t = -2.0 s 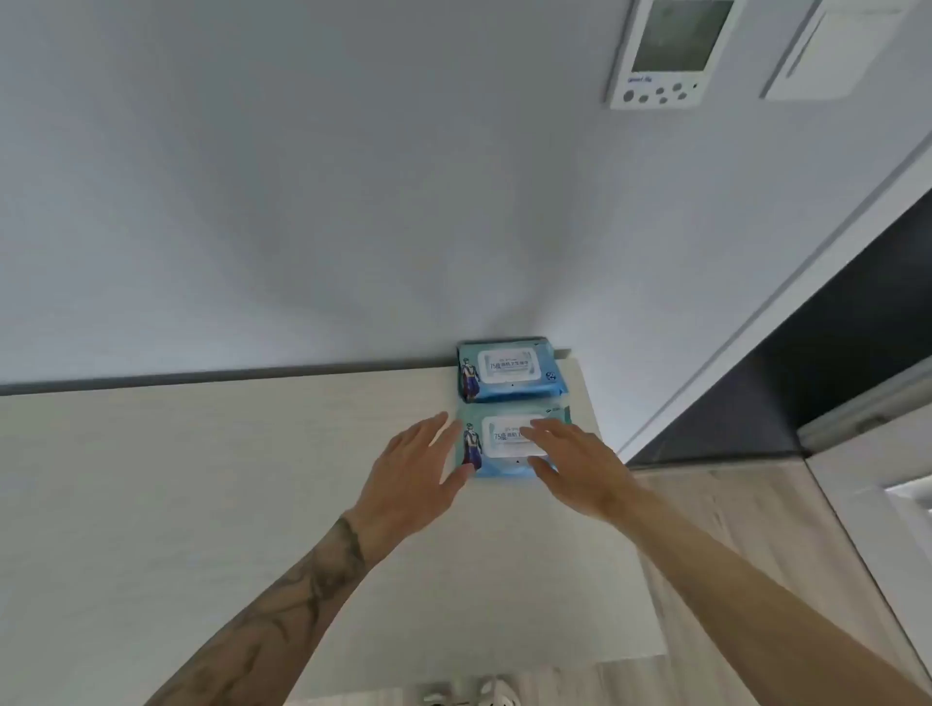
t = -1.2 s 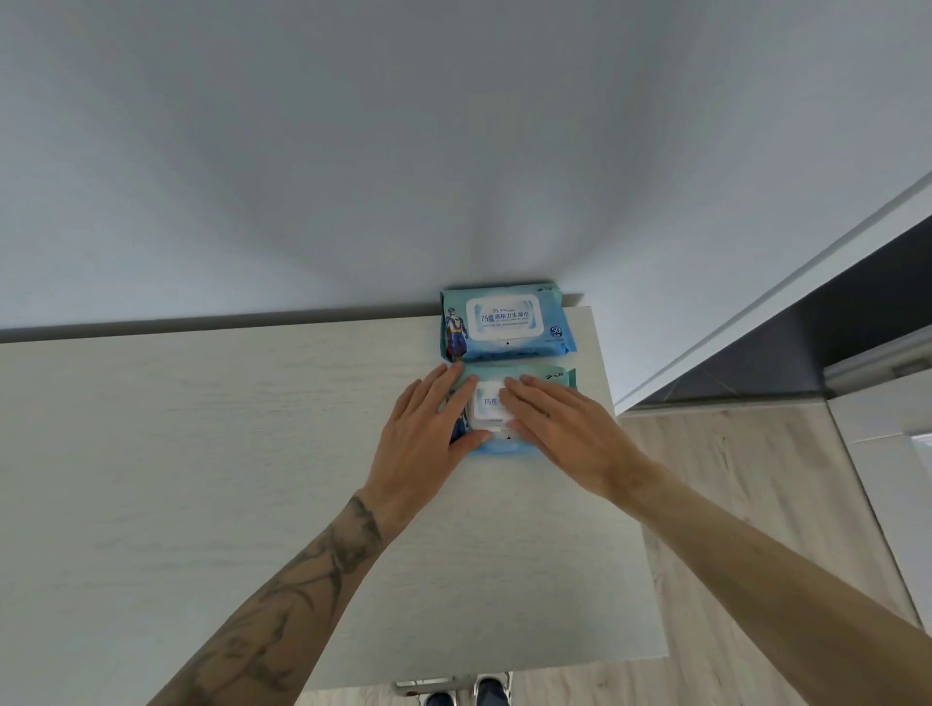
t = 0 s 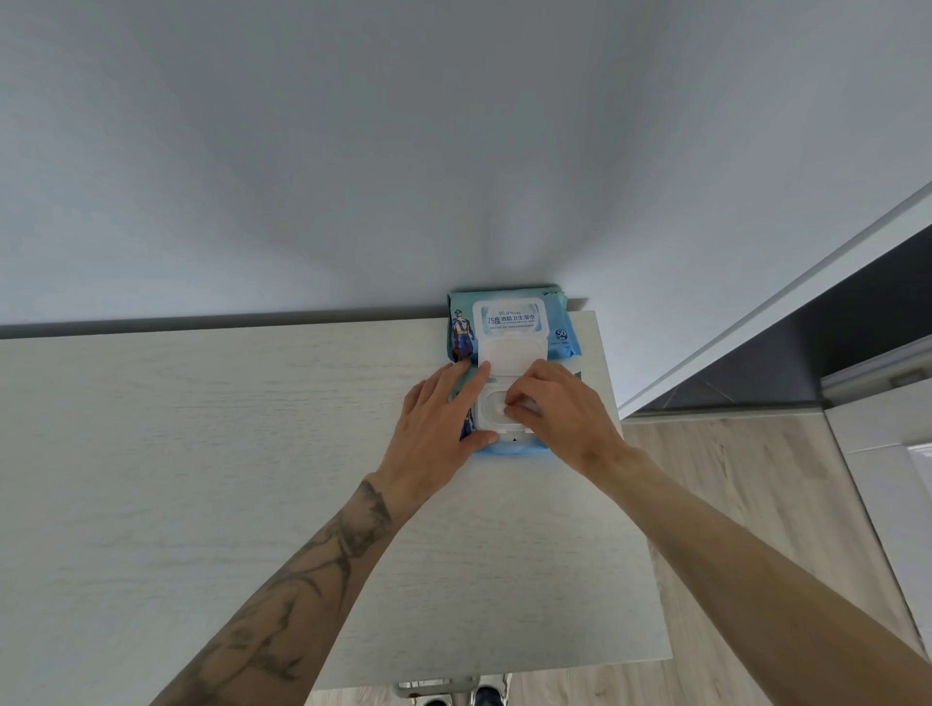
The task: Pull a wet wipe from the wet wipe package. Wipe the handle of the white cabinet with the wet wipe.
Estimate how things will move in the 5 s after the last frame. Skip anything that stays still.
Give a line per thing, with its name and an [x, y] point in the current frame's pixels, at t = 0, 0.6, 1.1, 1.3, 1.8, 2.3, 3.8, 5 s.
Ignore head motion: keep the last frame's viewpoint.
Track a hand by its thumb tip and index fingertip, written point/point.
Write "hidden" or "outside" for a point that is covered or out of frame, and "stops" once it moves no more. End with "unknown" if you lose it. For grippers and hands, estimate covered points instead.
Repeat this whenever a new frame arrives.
white wet wipe: hidden hidden [511, 403] [519, 394] [554, 374] [587, 373] outside outside
left hand: [493, 428]/[474, 356] [494, 428]/[472, 355] [497, 431]/[474, 359] [499, 430]/[475, 357] [503, 428]/[468, 346] [505, 424]/[497, 395] outside [369, 636]/[349, 641]
right hand: [510, 408]/[514, 400] [514, 384]/[522, 384] [519, 393]/[526, 388] [537, 377]/[544, 376] [623, 337]/[635, 334] [633, 329]/[643, 322] outside outside

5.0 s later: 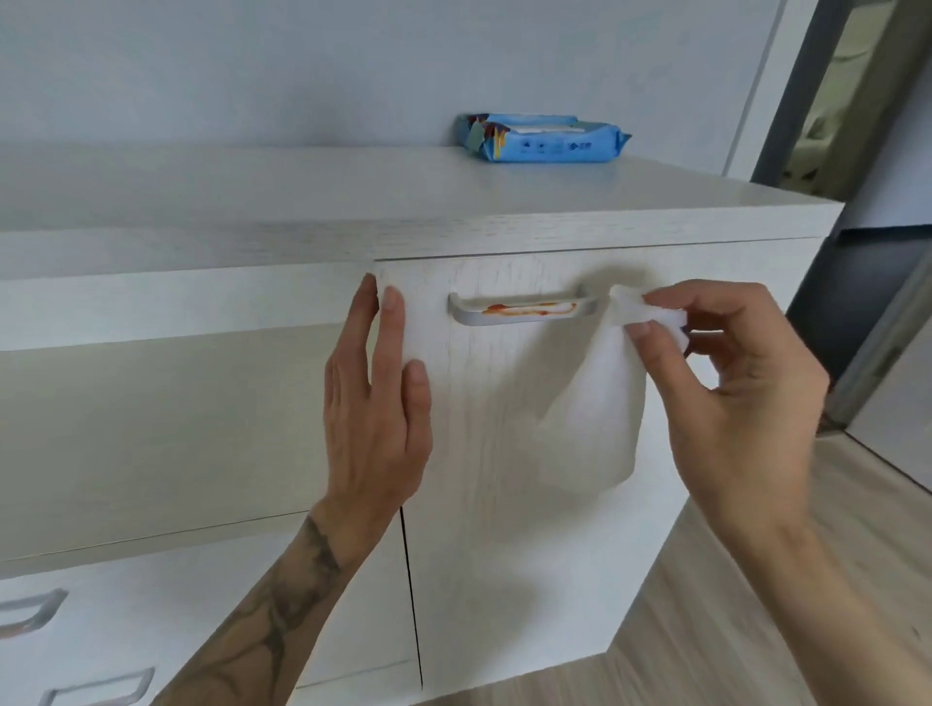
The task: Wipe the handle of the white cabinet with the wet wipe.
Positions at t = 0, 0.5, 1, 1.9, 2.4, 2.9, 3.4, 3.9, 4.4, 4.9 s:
white wet wipe: [600, 390] [568, 359] [561, 360] [561, 357] [567, 359] [522, 362] [543, 359] [497, 362] [472, 362] [508, 356]
right hand: [640, 325]/[659, 305] [594, 299]/[588, 284] [575, 308]/[564, 286] [569, 304]/[559, 285] [575, 301]/[566, 286] [519, 308]/[513, 287] [548, 305]/[544, 288] [511, 293]/[505, 271] [490, 306]/[483, 288] [533, 307]/[525, 288]

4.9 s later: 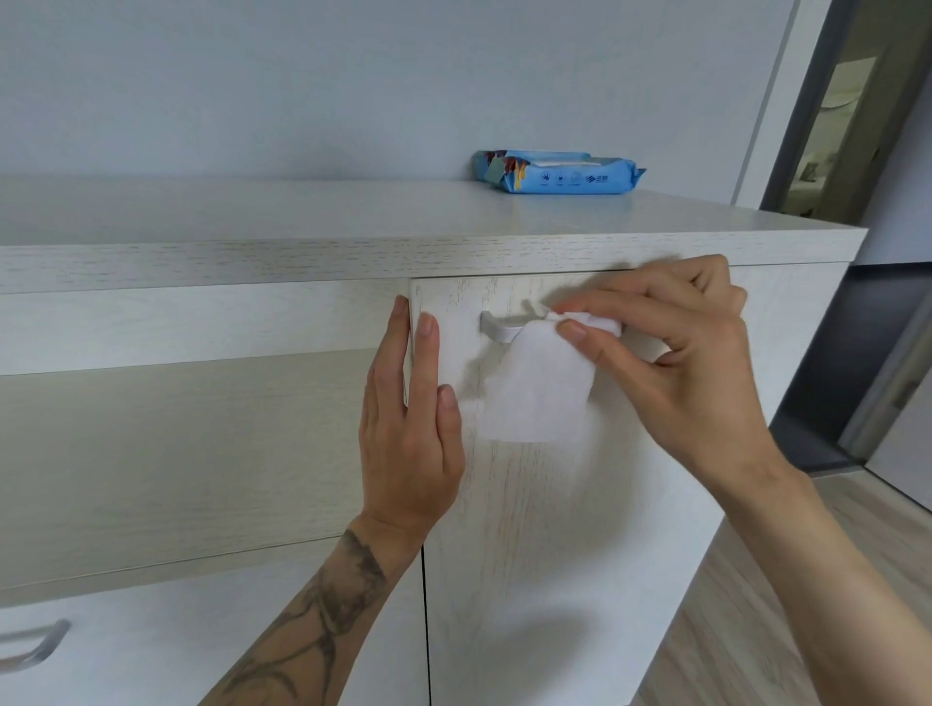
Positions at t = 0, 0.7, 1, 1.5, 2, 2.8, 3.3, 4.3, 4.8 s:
white wet wipe: [542, 376] [478, 374] [449, 369] [508, 373] [560, 373] [622, 357] [605, 369] [480, 385] [593, 367]
right hand: [567, 327]/[559, 308] [523, 321]/[515, 304] [501, 315]/[497, 310] [550, 335]/[552, 321] [579, 336]/[578, 314] [645, 326]/[637, 302] [642, 332]/[634, 309] [506, 323]/[499, 309] [618, 324]/[617, 310]

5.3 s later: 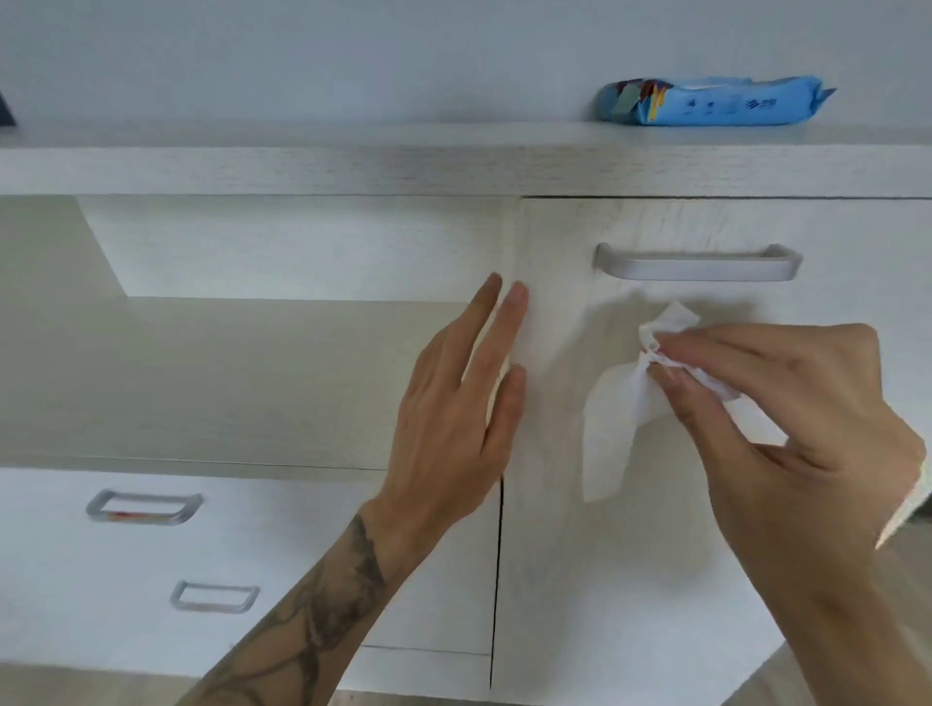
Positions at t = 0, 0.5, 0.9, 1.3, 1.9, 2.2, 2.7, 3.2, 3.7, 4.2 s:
white wet wipe: [629, 396] [275, 488] [163, 522] [179, 548] [169, 538] [146, 540] [120, 537] [127, 547] [88, 540] [93, 539]
left hand: [509, 361]/[500, 281] [197, 451]/[195, 394] [56, 477]/[71, 425] [61, 486]/[87, 444] [56, 484]/[64, 439] [70, 480]/[65, 436] stops
right hand: [681, 359]/[676, 346] [305, 454]/[299, 443] [189, 493]/[192, 480] [198, 535]/[196, 525] [191, 526]/[184, 511] [162, 520]/[162, 511] [142, 520]/[141, 508] [147, 523]/[139, 516] [108, 521]/[108, 513] [110, 522]/[113, 511]

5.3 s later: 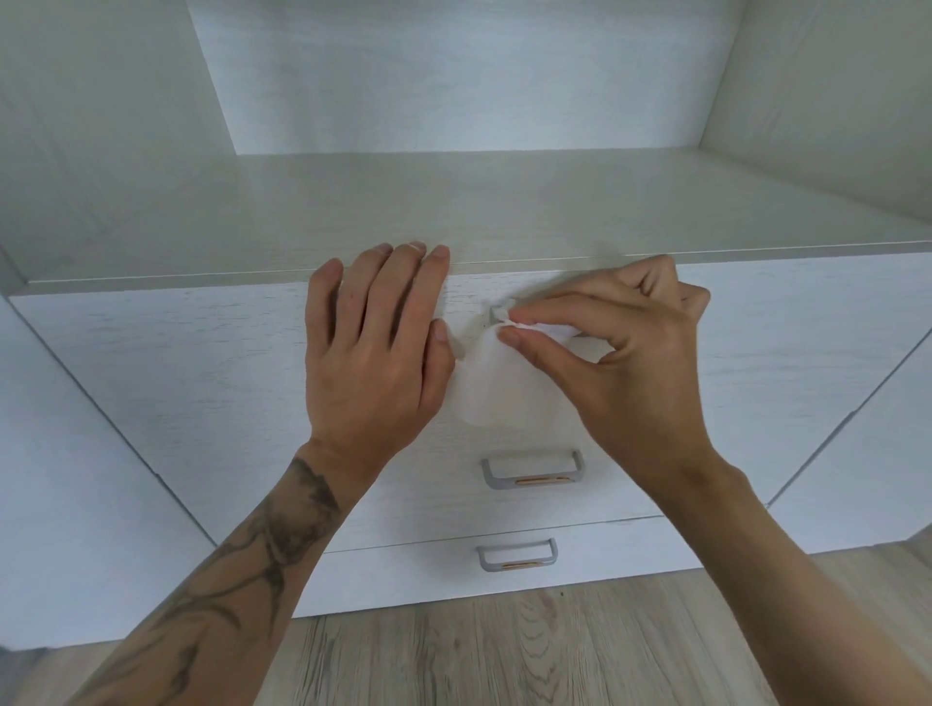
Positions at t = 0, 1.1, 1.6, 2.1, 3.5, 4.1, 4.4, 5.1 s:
white wet wipe: [504, 368] [483, 373] [472, 369] [460, 345] [592, 365] [591, 350] [599, 348] [607, 357]
right hand: [509, 330]/[516, 319] [495, 327]/[503, 323] [510, 312]/[516, 329] [503, 310]/[508, 323] [626, 326]/[635, 311] [640, 323]/[633, 306] [644, 329]/[639, 306] [644, 339]/[630, 328]

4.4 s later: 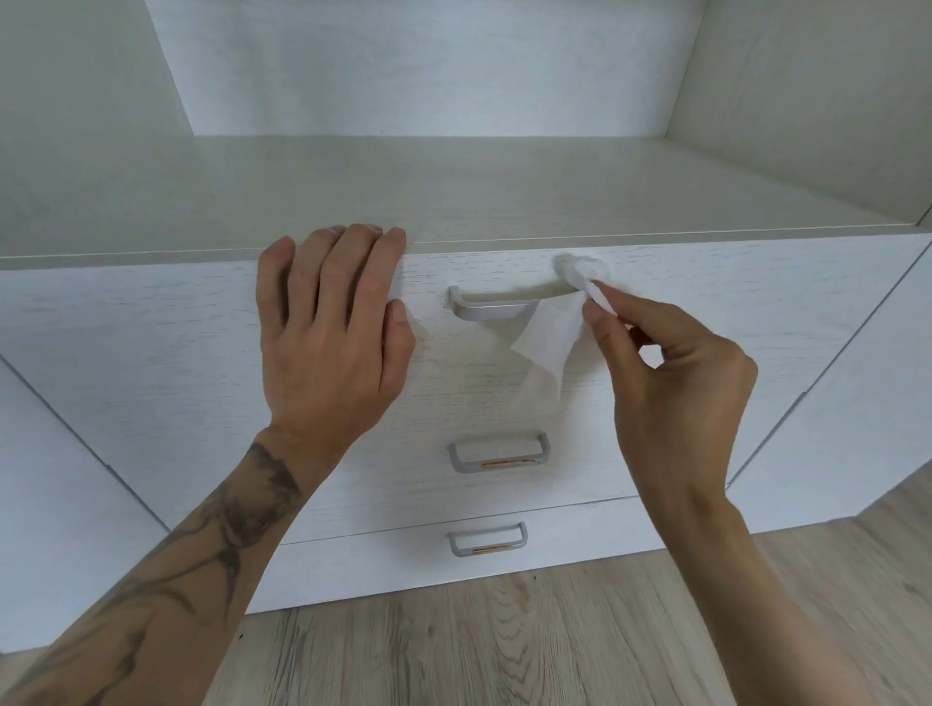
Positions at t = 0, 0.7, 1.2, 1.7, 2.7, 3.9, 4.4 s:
white wet wipe: [556, 328] [565, 336] [495, 335] [578, 338] [526, 475] [485, 486] [492, 481]
left hand: [372, 292]/[363, 229] [372, 292]/[363, 230] [374, 292]/[365, 230] [373, 291]/[366, 226] [398, 450]/[390, 407] stops
right hand: [600, 309]/[595, 285] [599, 318]/[587, 308] [538, 311]/[536, 297] [622, 314]/[622, 305] [561, 464]/[550, 446] [496, 469]/[496, 457] [508, 464]/[506, 453]

